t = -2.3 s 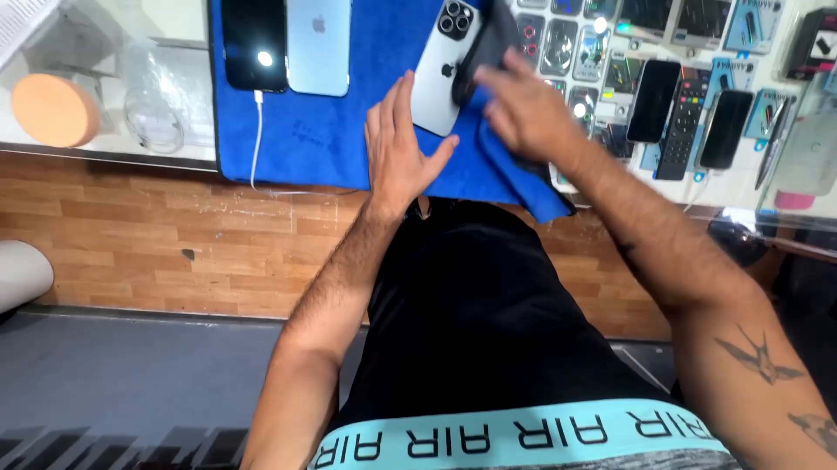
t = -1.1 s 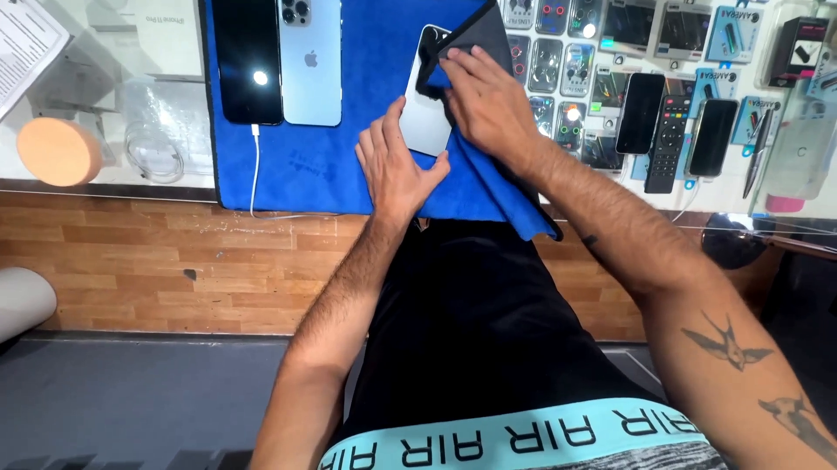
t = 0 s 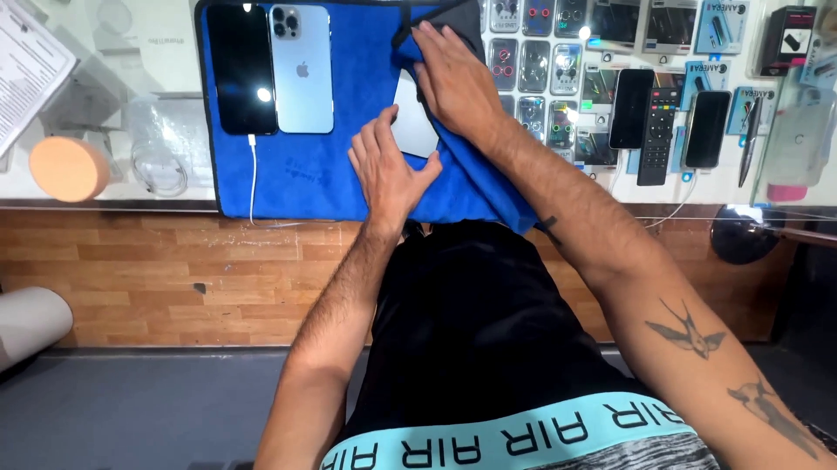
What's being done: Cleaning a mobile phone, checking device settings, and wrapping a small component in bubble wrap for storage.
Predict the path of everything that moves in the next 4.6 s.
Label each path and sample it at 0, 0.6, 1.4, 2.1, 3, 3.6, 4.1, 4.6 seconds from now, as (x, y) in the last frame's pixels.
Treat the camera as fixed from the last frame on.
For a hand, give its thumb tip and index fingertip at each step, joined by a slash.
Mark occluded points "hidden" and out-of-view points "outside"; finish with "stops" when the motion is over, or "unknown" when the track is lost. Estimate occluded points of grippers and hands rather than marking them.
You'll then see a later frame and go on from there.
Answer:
blue microfiber cloth with grey underside: (360, 115) (375, 122) stops
black remote control: (659, 136) (659, 136) (713, 94) (693, 120) (683, 121) (697, 107) (743, 113) (724, 137)
left hand: (435, 156)/(394, 110) (437, 153)/(395, 103) (427, 153)/(381, 106) (425, 148)/(378, 102) (429, 150)/(383, 102) (431, 152)/(385, 103) (437, 159)/(399, 107) (440, 162)/(397, 112)
right hand: (419, 65)/(415, 31) (678, 131)/(717, 111) (739, 79)/(716, 84) (718, 118)/(693, 99) (691, 110)/(689, 91) (696, 111)/(724, 78) (785, 105)/(781, 75) (776, 114)/(707, 139)

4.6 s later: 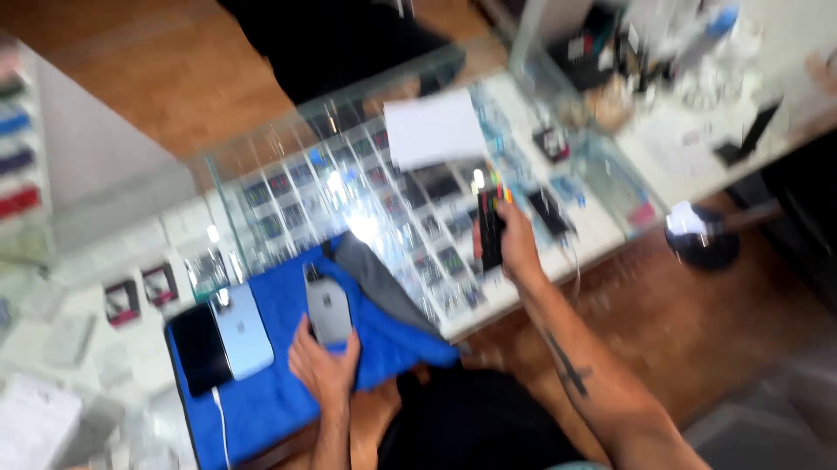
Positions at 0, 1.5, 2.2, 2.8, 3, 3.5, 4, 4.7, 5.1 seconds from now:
right hand: (500, 204)/(478, 234) (495, 206)/(471, 216) (493, 206)/(475, 205) (497, 210)/(479, 218) (498, 212)/(480, 222) (498, 209)/(478, 215) (491, 206)/(471, 203) (489, 210)/(474, 213) (489, 213)/(471, 211)

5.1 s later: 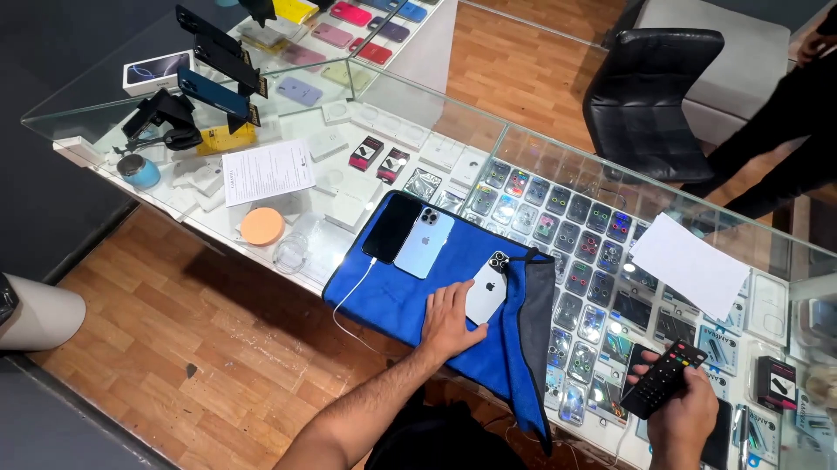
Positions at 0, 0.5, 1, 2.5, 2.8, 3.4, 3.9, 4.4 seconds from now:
black remote control: (662, 379) (666, 383) (671, 375) (714, 350) (659, 374) (659, 389) (666, 390) (666, 390)
right hand: (687, 373)/(667, 354) (693, 376)/(676, 358) (701, 371)/(680, 358) (756, 339)/(722, 320) (690, 361)/(668, 352) (688, 380)/(670, 367) (697, 378)/(674, 367) (695, 378)/(676, 368)

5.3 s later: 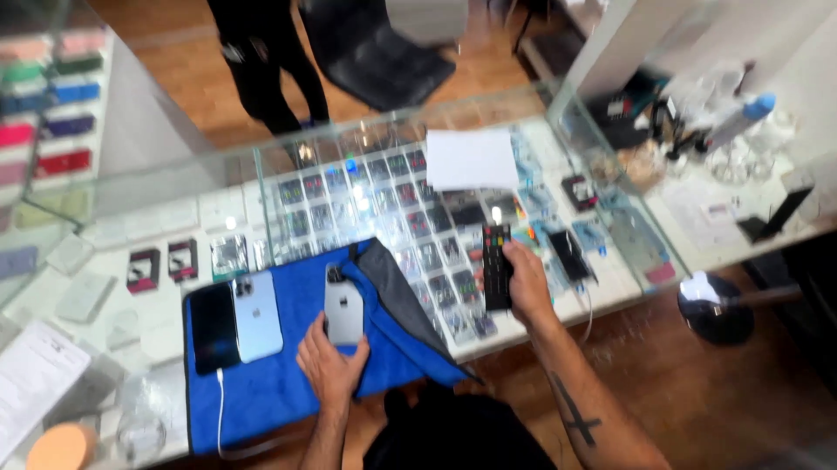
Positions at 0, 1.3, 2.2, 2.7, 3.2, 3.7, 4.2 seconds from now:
right hand: (507, 243)/(486, 247) (499, 267)/(490, 251) (502, 270)/(492, 255) (500, 272)/(489, 250) (504, 254)/(495, 262) (509, 251)/(493, 236) (502, 254)/(485, 254)

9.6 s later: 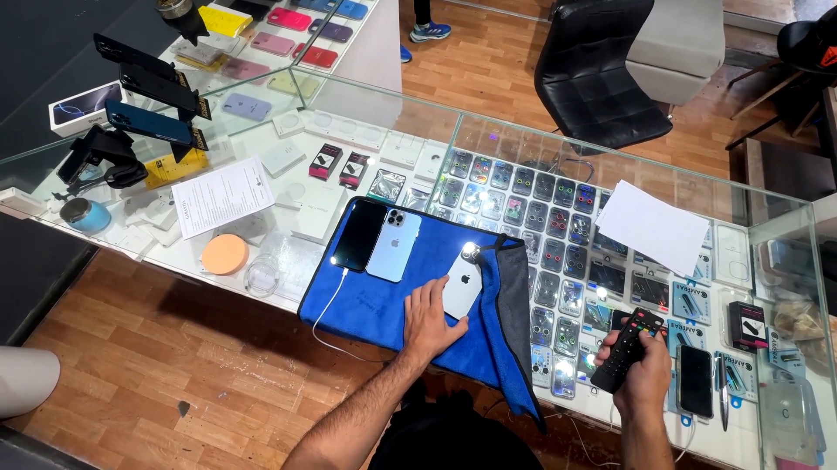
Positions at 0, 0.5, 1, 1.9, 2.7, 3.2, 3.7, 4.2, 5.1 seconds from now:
blue microfiber cloth with grey underside: (420, 285) (420, 285) (420, 285) (420, 285) (420, 285) (448, 295) (457, 289) (457, 290) (452, 299)
black remote control: (626, 350) (630, 346) (627, 349) (643, 356) (642, 326) stops
left hand: (465, 319)/(446, 278) (456, 318)/(435, 276) (457, 316)/(438, 274) (462, 317)/(448, 274) (492, 276)/(475, 278) (578, 259)/(567, 258) (592, 314)/(593, 281) (593, 324)/(597, 291) (442, 427)/(440, 429)
right hand: (641, 334)/(625, 323) (648, 329)/(634, 325) (646, 336)/(627, 325) (657, 343)/(653, 332) (596, 336)/(593, 336) (567, 403)/(578, 387) (574, 412)/(592, 398) (570, 402)/(575, 404) (486, 370)/(483, 355)

